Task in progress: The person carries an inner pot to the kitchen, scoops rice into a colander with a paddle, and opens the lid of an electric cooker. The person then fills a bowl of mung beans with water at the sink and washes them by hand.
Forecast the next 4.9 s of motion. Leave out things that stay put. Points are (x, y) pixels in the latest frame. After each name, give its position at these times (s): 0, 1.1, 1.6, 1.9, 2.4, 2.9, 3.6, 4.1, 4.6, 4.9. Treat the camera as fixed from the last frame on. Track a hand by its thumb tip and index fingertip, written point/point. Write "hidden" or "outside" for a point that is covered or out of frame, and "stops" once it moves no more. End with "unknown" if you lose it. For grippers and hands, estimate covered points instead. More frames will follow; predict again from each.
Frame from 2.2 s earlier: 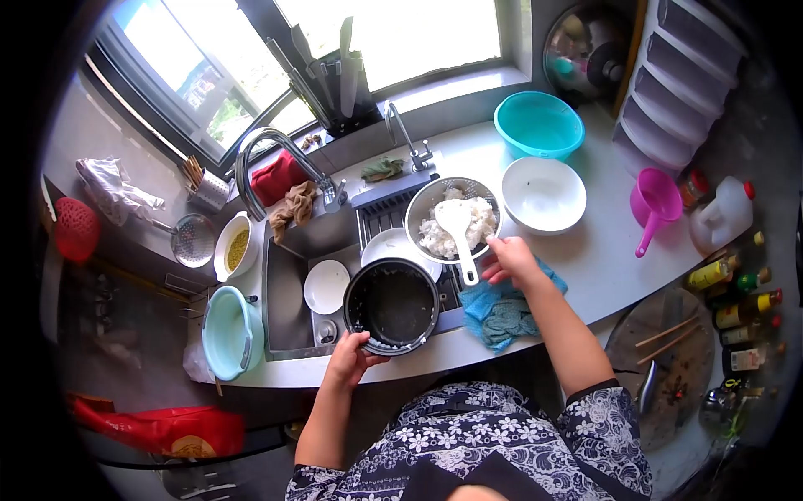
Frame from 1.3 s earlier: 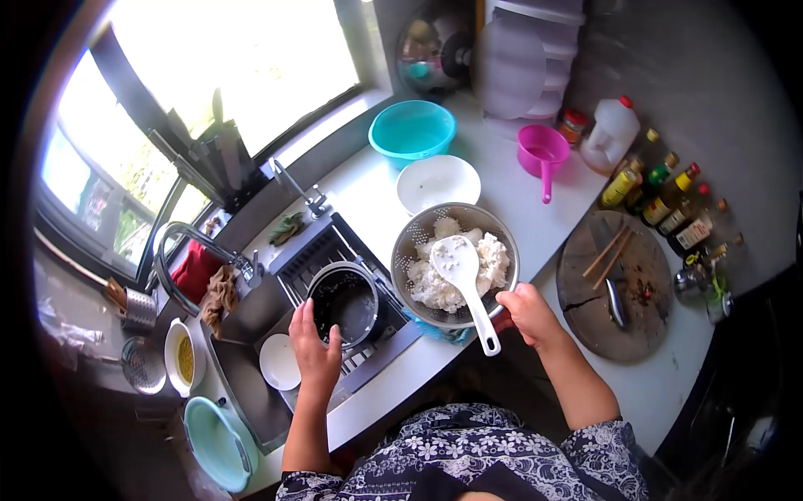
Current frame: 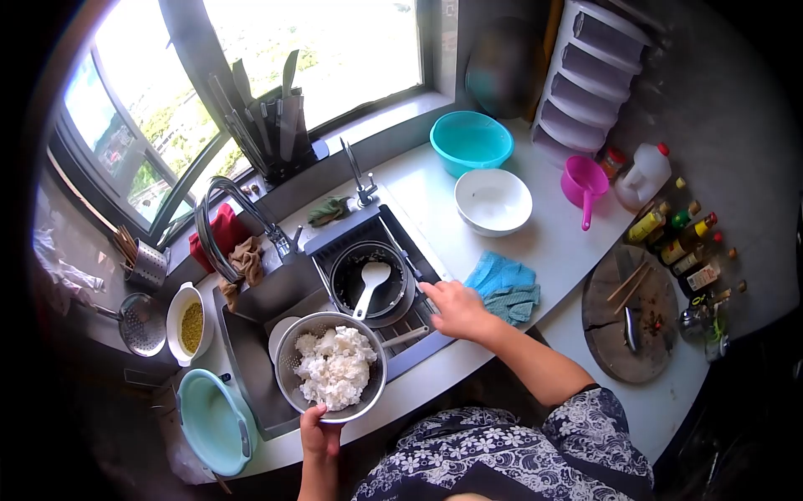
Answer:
steel colander of cooked rice: (330, 366) (400, 369) (572, 452) outside hidden hidden hidden hidden hidden hidden
blue cleaning cloth: (504, 287) (385, 102) (389, 116) stops
left hand: (322, 408)/(324, 384) (373, 414)/(375, 389) (541, 458)/(549, 437) outside unknown
right hand: (435, 314)/(426, 287) (432, 232)/(426, 238) (578, 465)/(572, 456) outside unknown

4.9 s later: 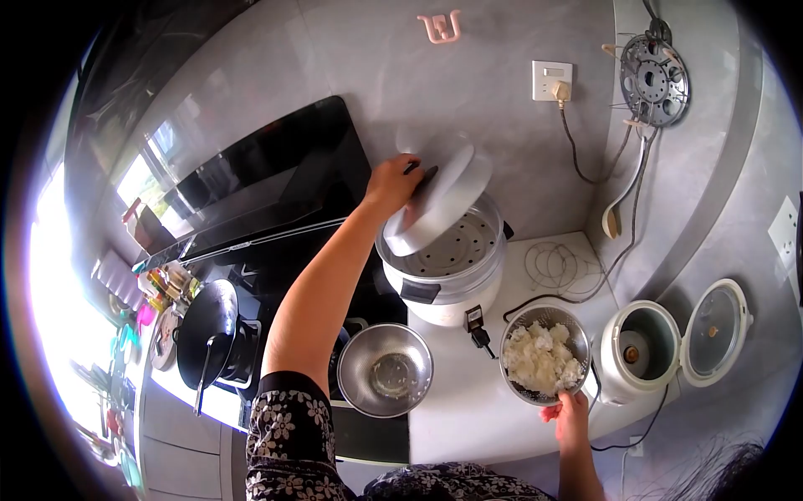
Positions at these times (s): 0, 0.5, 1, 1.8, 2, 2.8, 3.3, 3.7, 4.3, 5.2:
steel colander of cooked rice: (545, 354) (548, 354) (556, 286) (553, 267) (553, 267) hidden hidden hidden hidden hidden
silver cooker lid with black knob: (437, 198) (444, 219) (441, 224) (424, 232) (424, 232) hidden hidden hidden hidden hidden
empty steel mesh colander: (385, 369) (385, 369) (385, 369) (385, 369) (385, 369) (197, 413) (162, 445) (147, 456) (129, 452) (120, 455)
left hand: (421, 170)/(417, 161) (440, 195)/(434, 183) (432, 208)/(420, 180) (324, 466)/(326, 459) (299, 483)/(300, 476) outside (187, 490)/(187, 487) outside (145, 497)/(145, 497) outside
right hand: (562, 389)/(554, 390) (566, 391)/(556, 390) (559, 323)/(555, 325) (493, 352)/(490, 355) (411, 417)/(418, 416) (216, 450)/(221, 450) (173, 443)/(177, 449) (151, 448)/(154, 452) (131, 446)/(134, 450) (120, 448)/(123, 451)

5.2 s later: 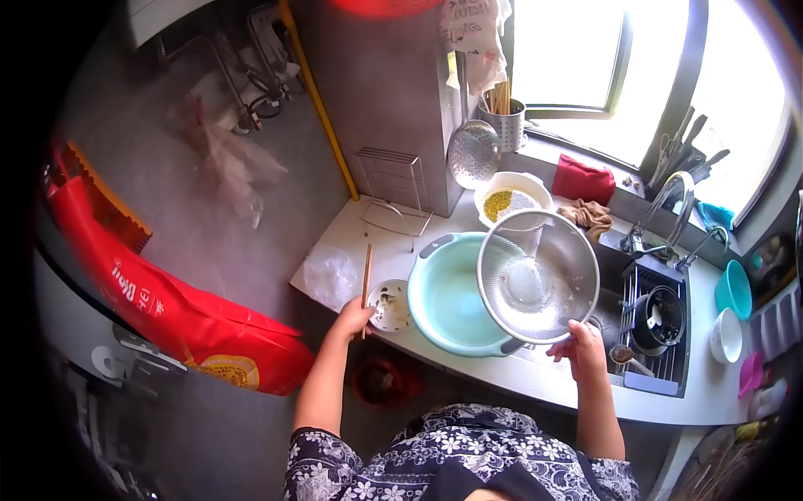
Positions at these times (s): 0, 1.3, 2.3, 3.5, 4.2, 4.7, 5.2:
empty steel mesh colander: (538, 276) (599, 297) (679, 335) (448, 274) (382, 280) (373, 262) (363, 252)
pair of wooden chopsticks: (366, 288) (342, 266) (547, 299) hidden hidden hidden hidden
small white bowl with food scraps: (390, 306) (379, 291) (559, 315) (552, 303) stops
white two-handled bowl of mung beans: (513, 200) (513, 200) (513, 200) (513, 200) (527, 209) (577, 231) (560, 284)
left hand: (374, 311)/(374, 307) (351, 298)/(354, 293) (546, 316)/(545, 315) (413, 323)/(423, 310) (346, 319)/(362, 312) (354, 290)/(367, 292) (489, 299)/(494, 292)
right hand: (573, 321)/(562, 325) (620, 341)/(609, 343) (686, 380)/(677, 378) (577, 253)/(567, 261) (544, 233)/(537, 231) (595, 261)/(585, 261) (593, 316)/(578, 313)

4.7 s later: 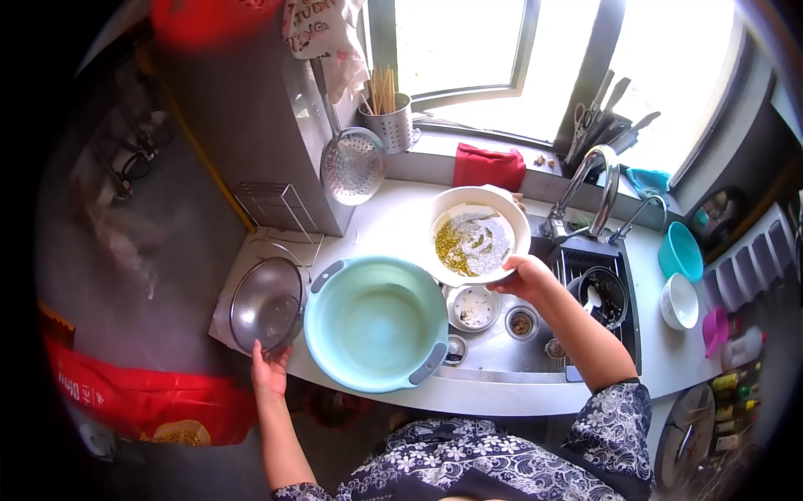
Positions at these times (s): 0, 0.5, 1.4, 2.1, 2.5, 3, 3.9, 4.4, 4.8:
black inner pot: (600, 298) (600, 298) (600, 301) (388, 295) (379, 321) stops
white rice paddle: (592, 298) (592, 298) (593, 301) (388, 309) (396, 353) stops
white two-handled bowl of mung beans: (477, 235) (457, 308) (371, 339) (289, 350) (295, 361) (308, 357) stops
left hand: (256, 339)/(271, 337) (372, 344)/(386, 326) (324, 396)/(345, 351) (244, 404)/(256, 361) (256, 409)/(267, 372) (272, 401)/(284, 367) (268, 394)/(280, 363) stops
right hand: (505, 265)/(495, 265) (506, 335)/(489, 332) (614, 319)/(608, 327) (432, 299)/(430, 312) (394, 315)/(415, 319) (321, 344)/(294, 331) (366, 290)/(367, 296) (358, 299)/(350, 308) (354, 305)/(348, 313)

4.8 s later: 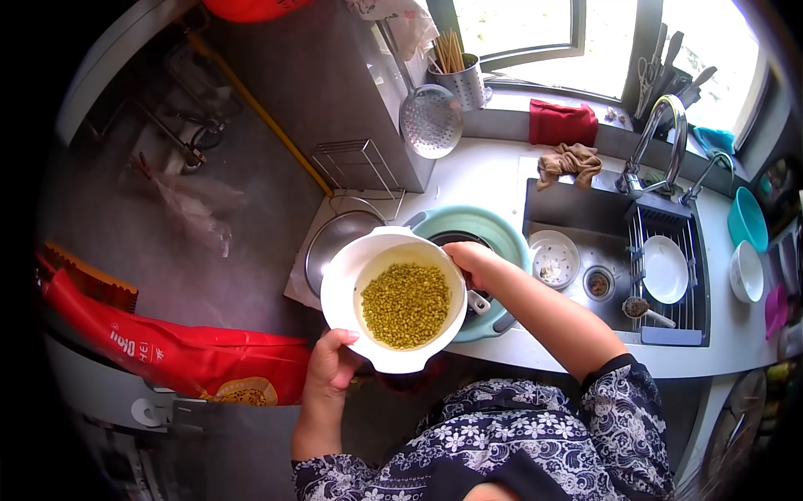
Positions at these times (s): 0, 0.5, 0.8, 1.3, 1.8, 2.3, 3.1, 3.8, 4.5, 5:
white two-handled bowl of mung beans: (394, 299) (393, 300) (394, 299) (395, 298) (397, 298) (395, 294) (396, 287) (398, 284) (397, 282) (414, 291)
right hand: (439, 251)/(432, 260) (441, 253)/(434, 262) (444, 252)/(440, 262) (447, 254)/(440, 262) (445, 252)/(437, 259) (443, 251)/(436, 260) (450, 250)/(443, 262) (449, 250)/(440, 262) (447, 253)/(435, 262) (478, 221)/(487, 240)

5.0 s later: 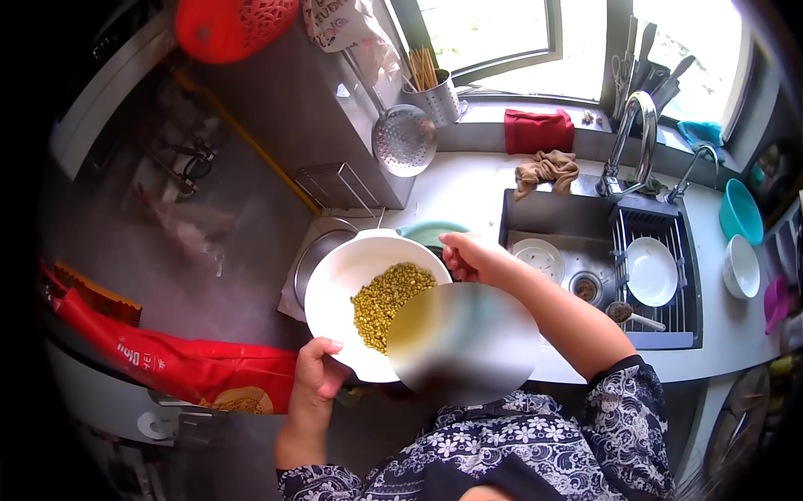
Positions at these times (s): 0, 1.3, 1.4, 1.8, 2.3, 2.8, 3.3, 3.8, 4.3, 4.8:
white two-handled bowl of mung beans: (378, 304) (595, 257) (593, 256) (594, 258) (593, 262) (592, 265) stops
left hand: (336, 347)/(353, 316) (579, 293)/(577, 270) (576, 292)/(576, 271) (578, 292)/(577, 270) (572, 295)/(572, 269) (568, 301)/(569, 271) (569, 305)/(575, 282) stops
right hand: (442, 237)/(450, 254) (644, 212)/(639, 192) (643, 215)/(638, 192) (603, 269)/(585, 252) (595, 281)/(582, 266) (590, 294)/(573, 286) (583, 299)/(577, 289) (595, 298)/(590, 294) (617, 269)/(611, 264) (638, 195)/(637, 204)

